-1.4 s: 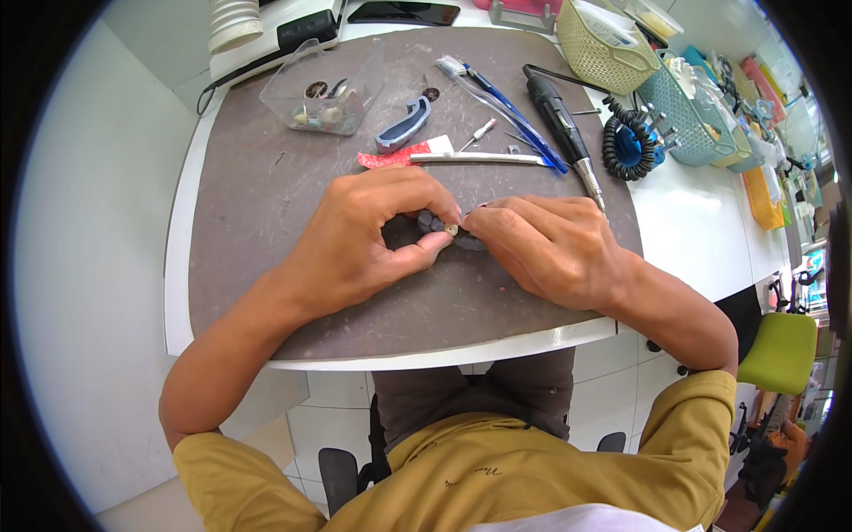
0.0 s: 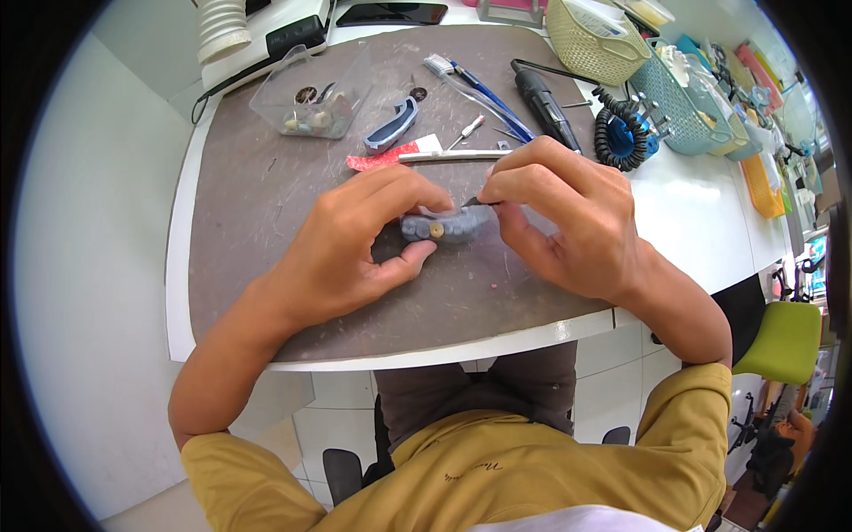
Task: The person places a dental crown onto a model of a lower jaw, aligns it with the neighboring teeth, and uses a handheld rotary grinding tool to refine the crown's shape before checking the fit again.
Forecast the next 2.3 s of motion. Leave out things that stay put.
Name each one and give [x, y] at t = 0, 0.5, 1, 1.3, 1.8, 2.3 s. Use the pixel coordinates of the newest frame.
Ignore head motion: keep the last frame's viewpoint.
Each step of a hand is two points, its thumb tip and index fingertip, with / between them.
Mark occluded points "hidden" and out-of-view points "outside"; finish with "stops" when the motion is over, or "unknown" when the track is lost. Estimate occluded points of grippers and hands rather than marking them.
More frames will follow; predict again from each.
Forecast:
gray dental jaw model: [446, 227] [427, 235] [422, 231] stops
small black articulating paper strip: [474, 202] [496, 203] [466, 216] [461, 230] [456, 234] [451, 225]
left hand: [420, 250]/[440, 209] [408, 226]/[450, 207] [421, 239]/[427, 218] stops
right hand: [511, 201]/[497, 187] [512, 209]/[492, 195] [493, 212]/[478, 206] [488, 217]/[475, 212] [481, 220]/[469, 214] [479, 214]/[452, 179]

